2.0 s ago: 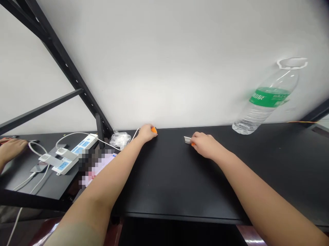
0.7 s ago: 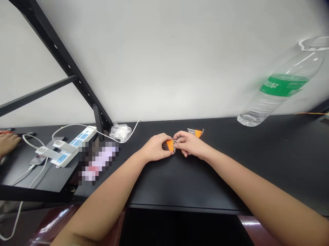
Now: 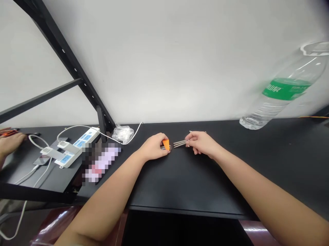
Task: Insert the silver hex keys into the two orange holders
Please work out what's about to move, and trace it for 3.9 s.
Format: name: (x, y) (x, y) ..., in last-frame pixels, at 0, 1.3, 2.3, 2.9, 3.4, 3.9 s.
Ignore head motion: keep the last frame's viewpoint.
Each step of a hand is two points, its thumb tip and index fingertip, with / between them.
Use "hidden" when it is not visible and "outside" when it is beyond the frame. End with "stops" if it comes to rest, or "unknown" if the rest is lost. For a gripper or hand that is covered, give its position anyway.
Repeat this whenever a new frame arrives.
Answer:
right hand: (187, 143)/(187, 142) (182, 149)/(181, 146) (188, 147)/(182, 141) (186, 147)/(184, 146) (174, 150)/(177, 154) (177, 147)/(182, 155)

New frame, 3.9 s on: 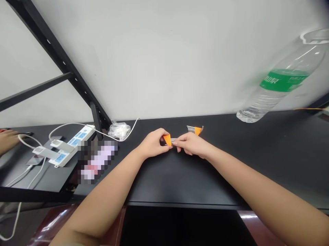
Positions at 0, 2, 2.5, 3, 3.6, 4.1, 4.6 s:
orange hex key holder: (168, 140) (162, 139) (162, 139) (162, 139) (160, 139) (165, 134) (165, 134)
large silver hex key: hidden hidden hidden hidden hidden (179, 139) (175, 132)
right hand: (174, 143)/(179, 151) (179, 147)/(177, 143) (181, 147)/(178, 143) (179, 146)/(176, 147) (180, 143)/(176, 143) (188, 145)/(188, 143) (185, 135)/(178, 135)

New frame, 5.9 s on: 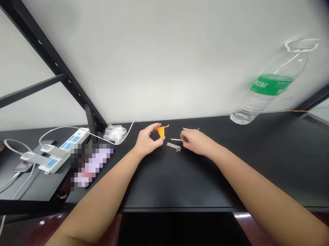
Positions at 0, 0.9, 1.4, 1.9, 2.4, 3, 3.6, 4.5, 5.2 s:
orange hex key holder: (161, 132) (167, 138) (167, 138) (162, 139) (163, 139) (163, 140) (163, 140) (164, 137) (167, 141)
silver hex key: (177, 139) (173, 135) (171, 134) hidden hidden hidden hidden hidden hidden
left hand: (163, 138)/(161, 126) (168, 146)/(170, 133) (169, 146)/(171, 132) (163, 145)/(166, 132) (165, 145)/(167, 132) (166, 146)/(168, 133) (166, 147)/(168, 134) (166, 143)/(167, 132) (169, 147)/(170, 137)
right hand: (186, 142)/(184, 143) (177, 138)/(170, 137) (174, 137)/(168, 136) (181, 147)/(181, 148) (181, 141)/(182, 142) (179, 137)/(175, 140) (178, 139)/(173, 142) (184, 146)/(184, 146) (175, 142)/(172, 145)

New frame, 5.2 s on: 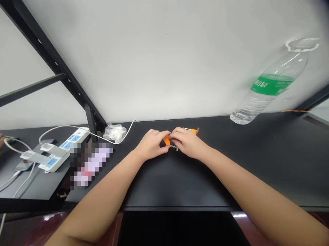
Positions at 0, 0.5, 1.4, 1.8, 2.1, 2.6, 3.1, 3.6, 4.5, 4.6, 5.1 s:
orange hex key holder: (167, 140) (164, 136) (164, 137) (164, 138) (167, 140) (163, 135) (163, 136) (164, 137) (163, 136) (163, 138) (163, 134)
thin silver hex key: hidden hidden (172, 147) (172, 147) (172, 147) (171, 147) (171, 146) (181, 148) (172, 142) (172, 141) (172, 136)
left hand: (168, 146)/(170, 136) (166, 142)/(168, 132) (166, 143)/(168, 133) (166, 144)/(168, 133) (168, 146)/(171, 135) (165, 140)/(166, 130) stops
right hand: (175, 140)/(172, 143) (179, 145)/(179, 148) (181, 142)/(180, 145) (180, 140)/(177, 144) (174, 139)/(172, 141) (169, 147)/(164, 139) (176, 146)/(176, 146) (189, 153)/(189, 153) (180, 141)/(175, 144) (179, 139)/(174, 142) (176, 136)/(174, 136)

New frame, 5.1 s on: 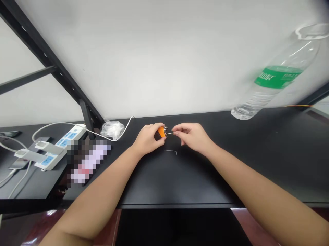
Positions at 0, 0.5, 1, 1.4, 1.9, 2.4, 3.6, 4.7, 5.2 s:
orange hex key holder: (161, 132) (167, 136) (162, 131) (165, 132) (161, 133) (161, 132) (164, 134) (173, 136) (174, 138)
small silver hex key: (171, 150) (171, 150) (171, 150) (171, 150) (170, 151) (169, 137) (168, 137) hidden hidden
right hand: (175, 134)/(173, 134) (170, 136)/(172, 135) (172, 138)/(169, 140) (175, 138)/(173, 140) (179, 152)/(179, 153) (178, 142)/(176, 143) (167, 136)/(171, 133) (172, 138)/(167, 138) (82, 147)/(68, 162)

